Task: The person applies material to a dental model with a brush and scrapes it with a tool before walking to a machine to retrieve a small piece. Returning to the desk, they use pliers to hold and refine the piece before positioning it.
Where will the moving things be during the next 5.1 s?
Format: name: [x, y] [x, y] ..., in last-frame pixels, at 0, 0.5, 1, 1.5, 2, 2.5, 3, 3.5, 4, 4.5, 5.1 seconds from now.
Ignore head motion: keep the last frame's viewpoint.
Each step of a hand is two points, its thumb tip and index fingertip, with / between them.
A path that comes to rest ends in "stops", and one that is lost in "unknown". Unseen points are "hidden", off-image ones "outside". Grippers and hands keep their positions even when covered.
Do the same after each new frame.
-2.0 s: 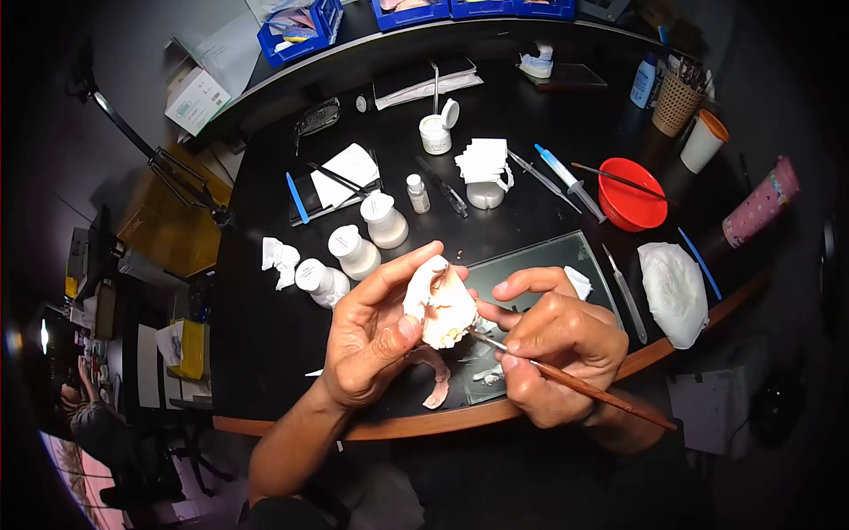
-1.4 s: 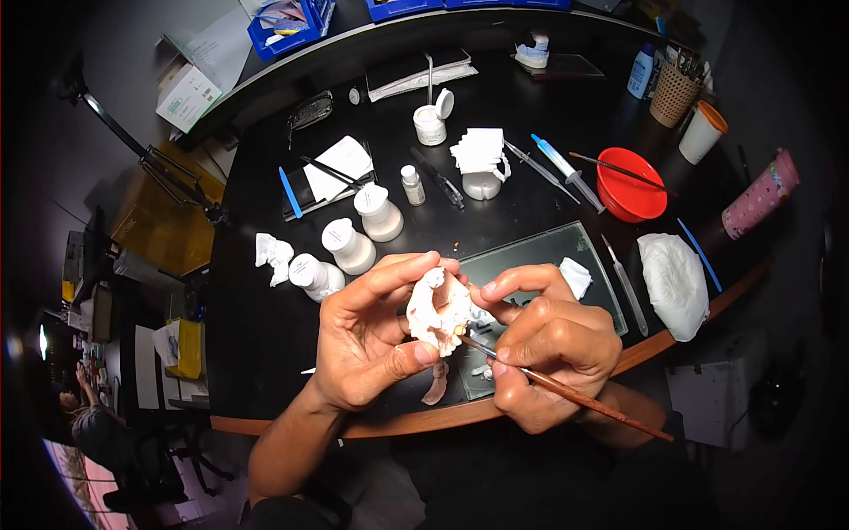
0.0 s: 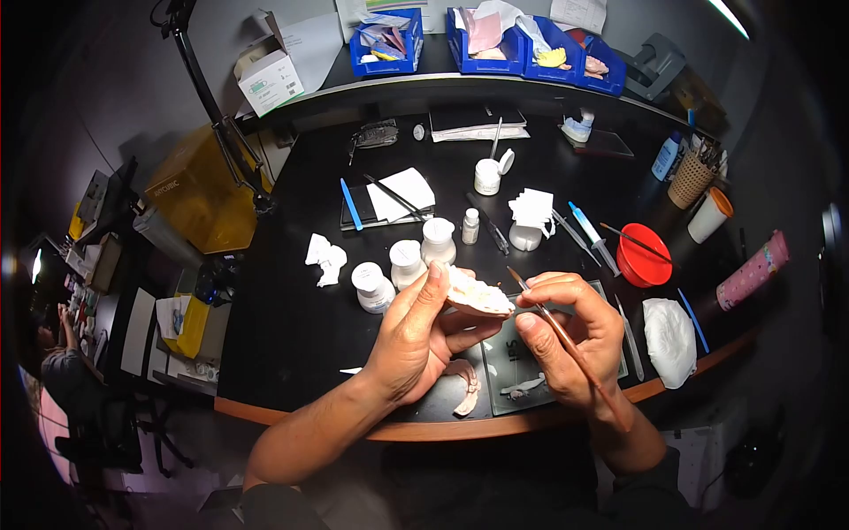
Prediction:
white plaster dental model: [475, 294] [489, 291] [494, 298] [481, 289] [468, 289] [462, 284] [429, 351] [351, 389] [350, 400] [343, 404] [336, 404]
brush with reddish-brown wooden handle: [568, 343] [569, 326] [569, 324] [581, 316] [571, 307] [645, 308] [670, 375] [604, 333] [553, 269] stops
crumpled white tissue: [325, 258] [325, 258] [325, 258] [325, 258] [325, 258] [325, 258] [325, 258] [325, 258] [325, 258] [325, 258] [308, 259]
left hand: [427, 265]/[471, 276] [440, 272]/[478, 275] [453, 280]/[482, 278] [491, 334]/[451, 274] [490, 330]/[442, 283] [481, 326]/[424, 270] [439, 406]/[373, 333] [365, 417]/[322, 385] [374, 429]/[328, 392] [368, 431]/[317, 399] [356, 437]/[307, 401]
right hand: [517, 321]/[527, 296] [512, 312]/[518, 288] [519, 316]/[522, 291] [522, 298]/[516, 275] [519, 295]/[515, 280] [607, 270]/[618, 266] [647, 346]/[647, 339] [580, 307]/[579, 297] [581, 258]/[574, 250] [516, 253]/[515, 246] [316, 259]/[306, 250]

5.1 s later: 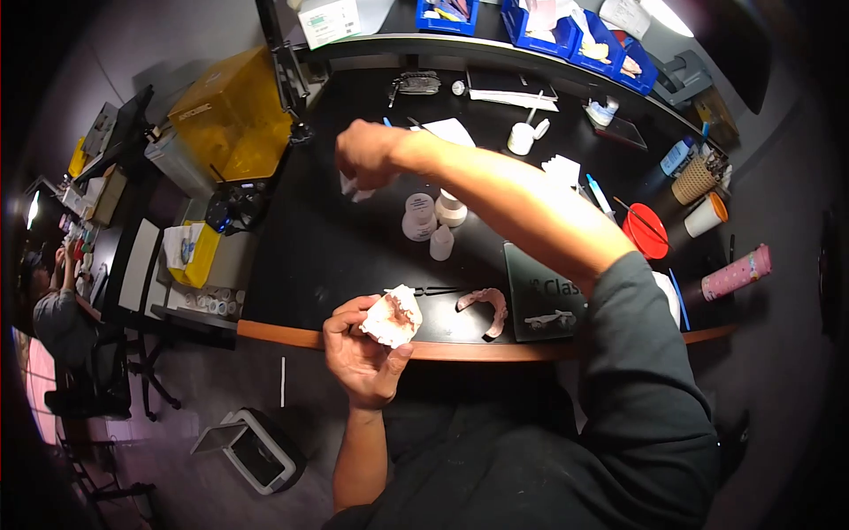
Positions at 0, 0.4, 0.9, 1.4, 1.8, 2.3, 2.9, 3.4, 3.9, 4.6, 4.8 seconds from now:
white plaster dental model: [393, 317] [407, 313] [450, 299] [503, 258] [511, 261] [514, 256] [500, 263] [505, 267] [513, 255] [538, 256] [536, 261]
crumpled white tissue: [356, 185] [537, 246] [543, 265] stops
left hand: [410, 348]/[362, 314] [426, 342]/[383, 308] [464, 321]/[428, 290] [518, 291]/[484, 234] [522, 287]/[507, 231] [515, 274]/[496, 234] [456, 260]/[494, 247] [467, 266]/[496, 247] [520, 283]/[499, 237] [545, 280]/[533, 230] [547, 285]/[531, 234]
right hand: [368, 186]/[356, 177] [548, 254]/[543, 238] [592, 257]/[594, 242] [655, 244]/[656, 238] [650, 294]/[651, 288] [615, 292]/[616, 282] [578, 275]/[581, 263] [581, 276]/[582, 267] [612, 270]/[613, 261] [631, 306]/[635, 295] [634, 301]/[638, 294]

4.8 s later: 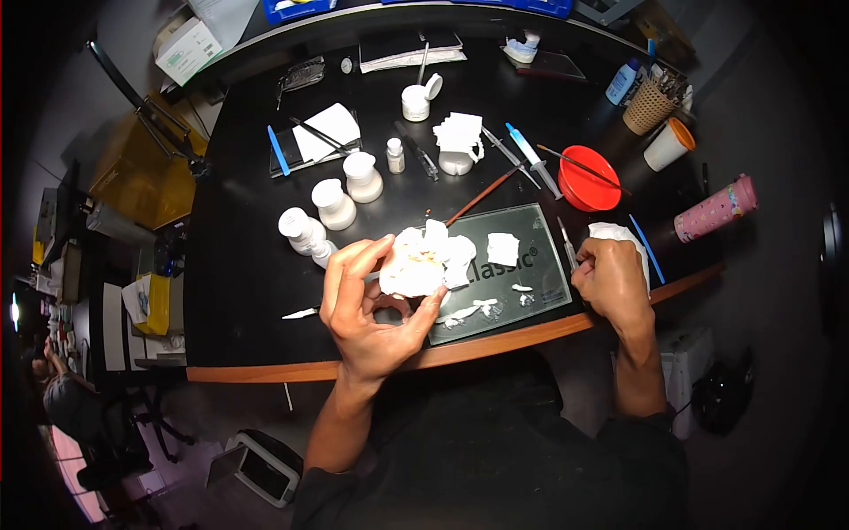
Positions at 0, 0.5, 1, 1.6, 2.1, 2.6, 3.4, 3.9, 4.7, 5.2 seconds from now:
white plaster dental model: [413, 264] [404, 264] [389, 267] [399, 271] [401, 272] [402, 277] [412, 282] stops
flat metal scalpel: [570, 254] [574, 252] [593, 251] [634, 257] [570, 248] [553, 297] [494, 318] [490, 317] [474, 331] [499, 306]
left hand: [437, 286]/[394, 236] [429, 288]/[386, 237] [343, 293]/[383, 248] [359, 296]/[390, 248] [370, 296]/[390, 250] [388, 305]/[381, 253] [436, 299]/[394, 272] [435, 302]/[392, 277] [437, 300]/[396, 279] [439, 304]/[398, 284]
right hand: [583, 268]/[586, 258] [584, 268]/[588, 257] [598, 260]/[590, 252] [644, 278]/[625, 248] [579, 238]/[551, 219] [517, 283]/[519, 274] [452, 303]/[456, 295] [447, 301]/[454, 297] [438, 307]/[447, 303] [455, 298]/[458, 288]

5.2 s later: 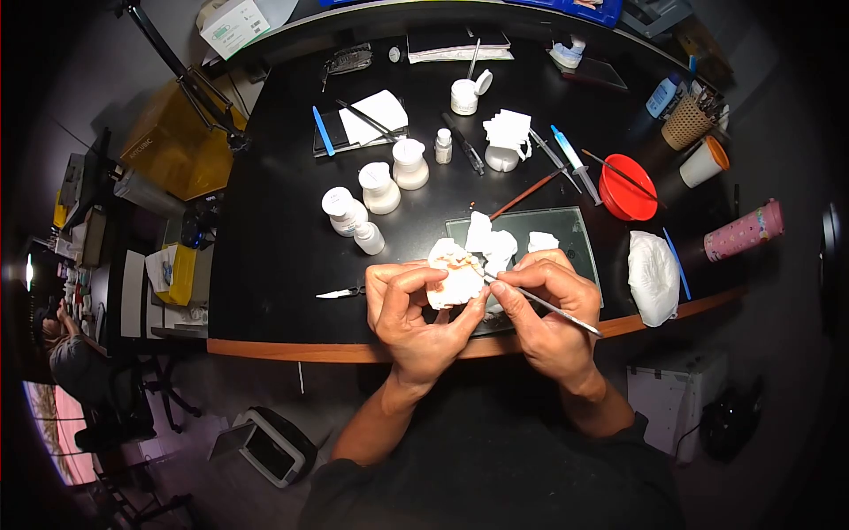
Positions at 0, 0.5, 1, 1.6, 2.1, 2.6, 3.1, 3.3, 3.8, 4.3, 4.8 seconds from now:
flat metal scalpel: [540, 302] [509, 340] [535, 303] [555, 344] [586, 304] [591, 310] [586, 313] [585, 313] [586, 310] [578, 318] [564, 337]
left hand: [480, 295]/[444, 271] [480, 294]/[441, 274] [480, 293]/[446, 274] [460, 291]/[426, 252] [402, 267]/[450, 241] [413, 265]/[459, 241] [417, 265]/[454, 238] [417, 266]/[456, 239] [424, 263]/[462, 240] stops
right hand: [498, 290]/[503, 280] [483, 302]/[487, 296] [496, 291]/[504, 283] [515, 314]/[531, 306] [513, 308]/[527, 283] [513, 329]/[526, 305] [507, 327]/[522, 306] [508, 327]/[522, 306] [514, 328]/[525, 305] [507, 325]/[518, 305] [499, 332]/[513, 312]

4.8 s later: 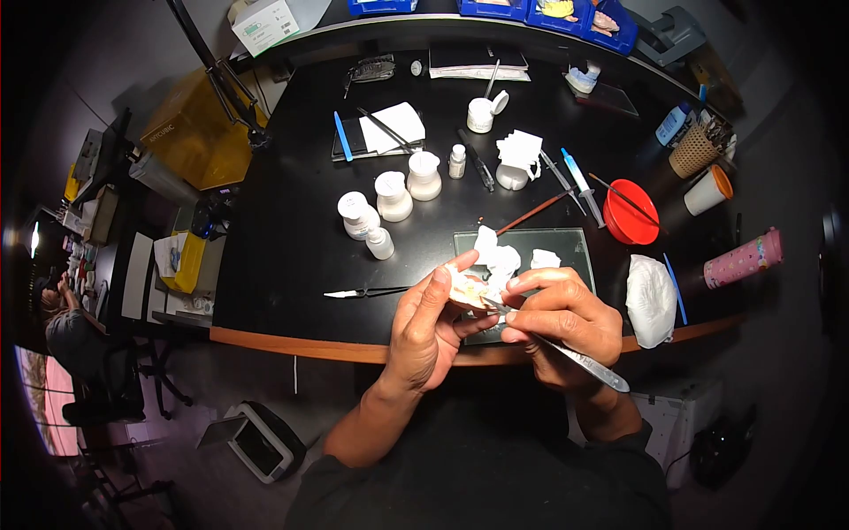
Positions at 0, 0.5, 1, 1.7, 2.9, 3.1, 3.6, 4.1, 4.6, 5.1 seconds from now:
white plaster dental model: [470, 289] [482, 298] [483, 299] [485, 296] [495, 306] [493, 304] [492, 305] [500, 294] [501, 229] [491, 222]
flat metal scalpel: [558, 346] [582, 315] [574, 344] [563, 358] [582, 345] [574, 360] [570, 369] [610, 278] [607, 242] [589, 228]
left hand: [433, 268]/[472, 255] [449, 270]/[481, 260] [445, 270]/[484, 260] [446, 271]/[487, 265] [463, 280]/[499, 272] [459, 278]/[500, 273] [454, 279]/[500, 276] [482, 294]/[493, 255] [491, 251]/[511, 202] [476, 245]/[496, 197]
right hand: [497, 338]/[512, 319] [520, 324]/[527, 315] [512, 344]/[524, 322] [507, 346]/[521, 328] [526, 344]/[537, 328] [522, 352]/[537, 335] [519, 355]/[530, 340] [570, 275]/[564, 274] [570, 238]/[571, 244] [557, 224]/[555, 229]

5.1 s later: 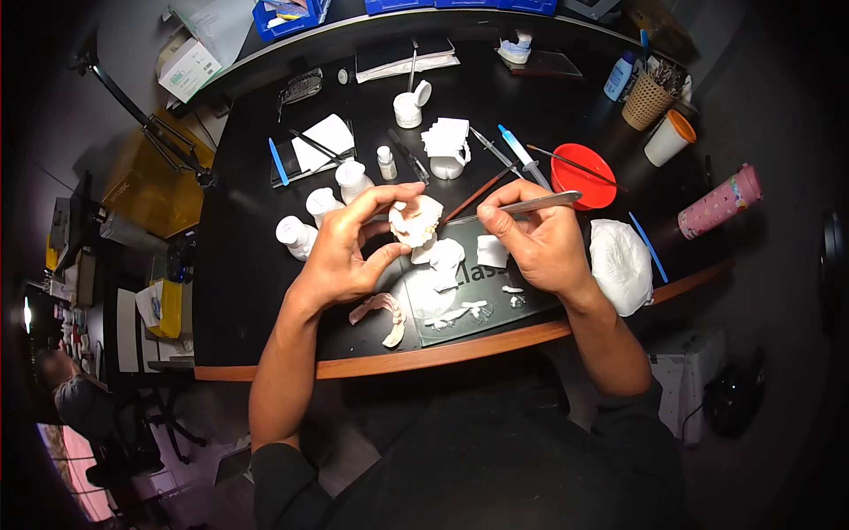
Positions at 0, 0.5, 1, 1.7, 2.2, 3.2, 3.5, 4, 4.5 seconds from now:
white plaster dental model: [415, 220] [477, 223] [493, 220] stops
flat metal scalpel: [521, 205] [589, 216] [563, 209] [541, 215] [540, 218] [537, 200] [541, 209] stops
left hand: [405, 247]/[415, 194] [465, 248]/[483, 198] [475, 246]/[502, 189] [472, 246]/[502, 176] stops
right hand: [483, 208]/[484, 213] [570, 200]/[563, 208] [532, 216]/[533, 215] [510, 229]/[514, 227] [507, 231]/[514, 226] [508, 217]/[510, 216] [509, 224]/[514, 221] stops

